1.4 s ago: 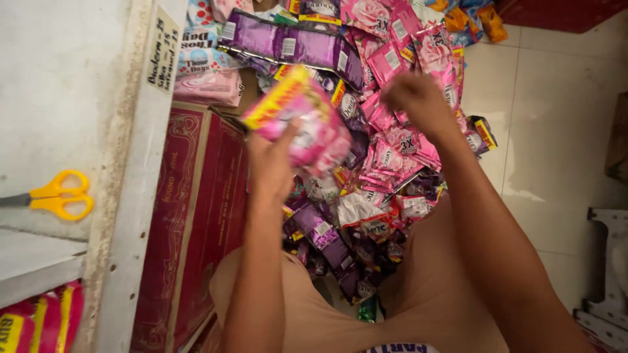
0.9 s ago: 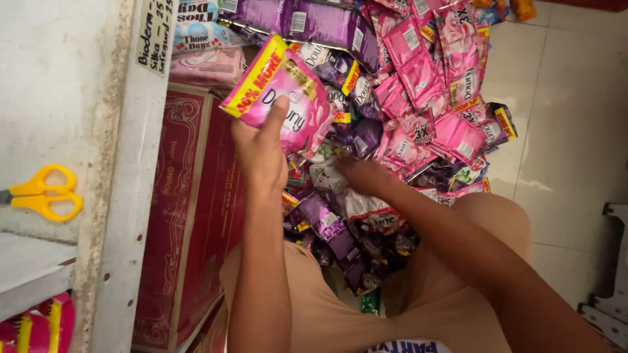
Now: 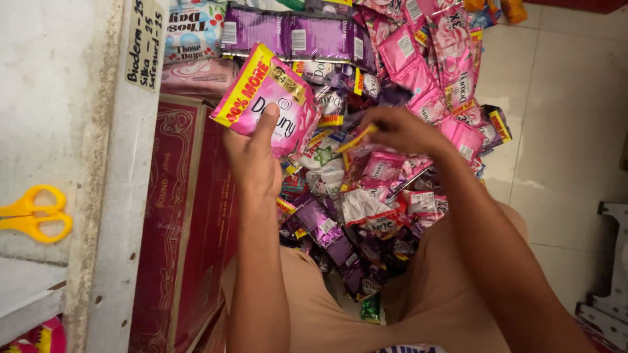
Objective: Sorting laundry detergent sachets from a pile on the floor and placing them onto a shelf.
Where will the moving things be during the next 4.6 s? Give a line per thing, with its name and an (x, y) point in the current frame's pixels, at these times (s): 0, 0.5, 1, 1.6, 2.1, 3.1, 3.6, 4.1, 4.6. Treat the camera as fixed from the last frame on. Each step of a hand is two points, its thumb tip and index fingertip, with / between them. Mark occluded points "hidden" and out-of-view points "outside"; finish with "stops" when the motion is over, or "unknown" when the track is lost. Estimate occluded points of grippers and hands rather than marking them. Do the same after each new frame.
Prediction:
stack of pink Downy sachets: (267, 104) (306, 108) (353, 126) (272, 104) (285, 105) (285, 100) (333, 114) (339, 103) (350, 110)
pink Downy sachet: (365, 149) (382, 121) (369, 122) (278, 104) (291, 105) (290, 103) hidden hidden hidden
pink Downy sachet: hidden hidden hidden hidden hidden (406, 100) (349, 109) (341, 108) hidden
left hand: (276, 109)/(258, 87) (317, 111)/(308, 86) (348, 117)/(358, 104) (273, 102)/(252, 82) (287, 105)/(268, 84) (288, 99)/(272, 79) (306, 100)/(330, 91) (355, 109)/(322, 81) (367, 116)/(338, 89)
right hand: (370, 139)/(363, 131) (407, 80)/(410, 73) (388, 86)/(395, 76) (392, 149)/(385, 148) (359, 143)/(364, 129) (438, 80)/(425, 48) (370, 85)/(380, 82) (365, 107)/(381, 61) (366, 126)/(371, 68)

